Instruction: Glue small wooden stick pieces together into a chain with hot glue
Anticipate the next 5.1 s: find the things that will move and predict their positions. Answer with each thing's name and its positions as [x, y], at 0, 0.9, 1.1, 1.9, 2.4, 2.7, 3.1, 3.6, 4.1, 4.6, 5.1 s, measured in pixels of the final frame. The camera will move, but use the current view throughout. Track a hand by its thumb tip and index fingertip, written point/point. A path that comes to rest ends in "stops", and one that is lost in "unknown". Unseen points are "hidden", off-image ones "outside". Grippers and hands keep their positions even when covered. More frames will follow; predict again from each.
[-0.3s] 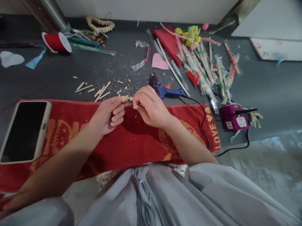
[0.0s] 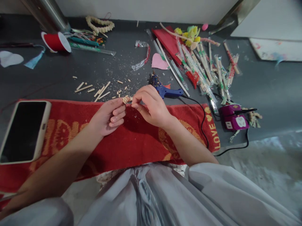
small glued cluster of wooden pieces: [126, 100] [121, 97] stops
left hand: [125, 99]/[119, 105] [119, 99]/[123, 98] [119, 100]/[123, 98] [122, 101]/[123, 101] [120, 101]/[122, 99] [120, 101]/[120, 95] [122, 104]/[126, 100] [128, 109]/[132, 108] [132, 112]/[135, 114] [132, 112]/[135, 114] [131, 109]/[131, 118]
right hand: [133, 105]/[134, 107] [142, 91]/[142, 94] [140, 93]/[140, 97] [160, 79]/[156, 77] [152, 81]/[153, 82] [151, 81]/[152, 83] [141, 88]/[144, 92] [133, 106]/[133, 109] [148, 83]/[148, 90] [146, 86]/[147, 92] [134, 110]/[134, 111]

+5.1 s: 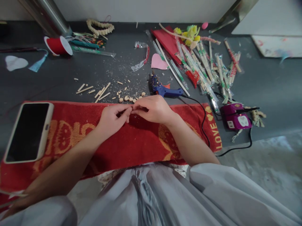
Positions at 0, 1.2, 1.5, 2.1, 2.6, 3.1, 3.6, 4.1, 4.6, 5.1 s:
left hand: [130, 109]/[131, 118] [136, 117]/[130, 129] [140, 118]/[135, 125] [129, 113]/[130, 115] [107, 90]/[106, 92] [105, 92]/[111, 85] [110, 94]/[117, 89] [107, 95]/[113, 90] [105, 97]/[111, 92] [104, 94]/[108, 94]
right hand: [133, 110]/[134, 111] [136, 110]/[145, 117] [132, 113]/[144, 118] [132, 111]/[142, 113] [128, 114]/[138, 115] [129, 112]/[137, 114] [134, 104]/[139, 108] [136, 103]/[139, 106] [134, 104]/[139, 108] [131, 107]/[137, 110]

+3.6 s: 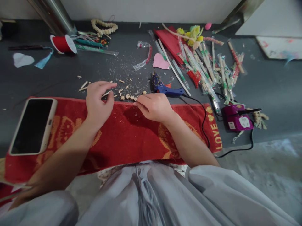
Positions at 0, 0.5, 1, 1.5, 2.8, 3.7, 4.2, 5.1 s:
blue hot glue gun: [163, 90] [163, 90] [163, 90] [163, 90] [163, 90] [163, 90] [161, 90] [168, 74]
left hand: [111, 92]/[119, 87] [109, 92]/[114, 88] [107, 95]/[113, 90] [106, 92]/[110, 92] [112, 93]/[113, 97] [114, 95]/[114, 98] [124, 102]/[124, 105] [127, 101]/[130, 101]
right hand: [135, 102]/[140, 107] [136, 101]/[140, 105] [135, 102]/[139, 106] [132, 105]/[138, 108] [132, 104]/[138, 108] [159, 88]/[158, 90] [169, 94]/[167, 86] [168, 82]/[166, 74]

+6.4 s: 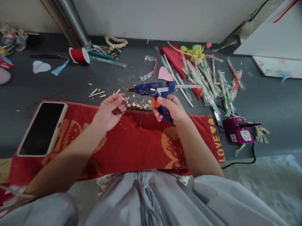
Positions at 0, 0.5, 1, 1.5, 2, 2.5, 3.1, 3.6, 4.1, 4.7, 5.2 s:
blue hot glue gun: [157, 92] [157, 92] [157, 93] [155, 93] [155, 94] stops
short wooden stick piece: [126, 99] [122, 98] [127, 102] [131, 105] [122, 96] [124, 97] stops
left hand: [124, 97]/[122, 96] [124, 98]/[118, 99] [128, 105]/[125, 103] [130, 110]/[132, 107] [122, 93]/[120, 97] [124, 95]/[121, 100] [124, 98]/[125, 100] stops
right hand: [156, 97]/[152, 108] [157, 98]/[154, 108] [156, 98]/[155, 109] [155, 99]/[153, 109] [154, 101]/[153, 110] [152, 102]/[152, 113] [153, 102]/[152, 111] [153, 102]/[152, 112] [152, 102]/[153, 113] [152, 102]/[155, 114] [152, 102]/[155, 114]

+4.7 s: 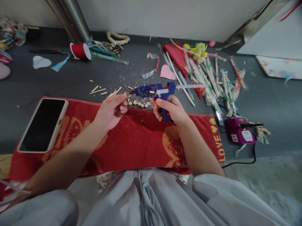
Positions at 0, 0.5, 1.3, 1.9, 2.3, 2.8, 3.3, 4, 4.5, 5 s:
blue hot glue gun: [157, 93] [157, 93] [156, 94] [156, 94] [156, 95] [173, 82] [168, 97] [171, 99] stops
right hand: [155, 99]/[157, 113] [154, 99]/[157, 113] [154, 101]/[157, 114] [153, 100]/[156, 113] [153, 101]/[158, 114] [166, 93]/[167, 90] [183, 102]/[175, 92] [137, 95]/[136, 96] [131, 95]/[131, 97] [138, 97]/[136, 98]

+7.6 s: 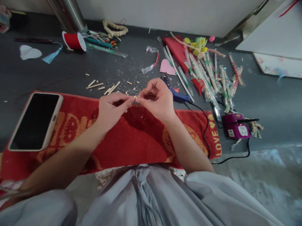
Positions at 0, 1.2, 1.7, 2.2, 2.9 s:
right hand: [133, 99]/[146, 92] [134, 98]/[141, 95] [136, 98]/[134, 98] stops

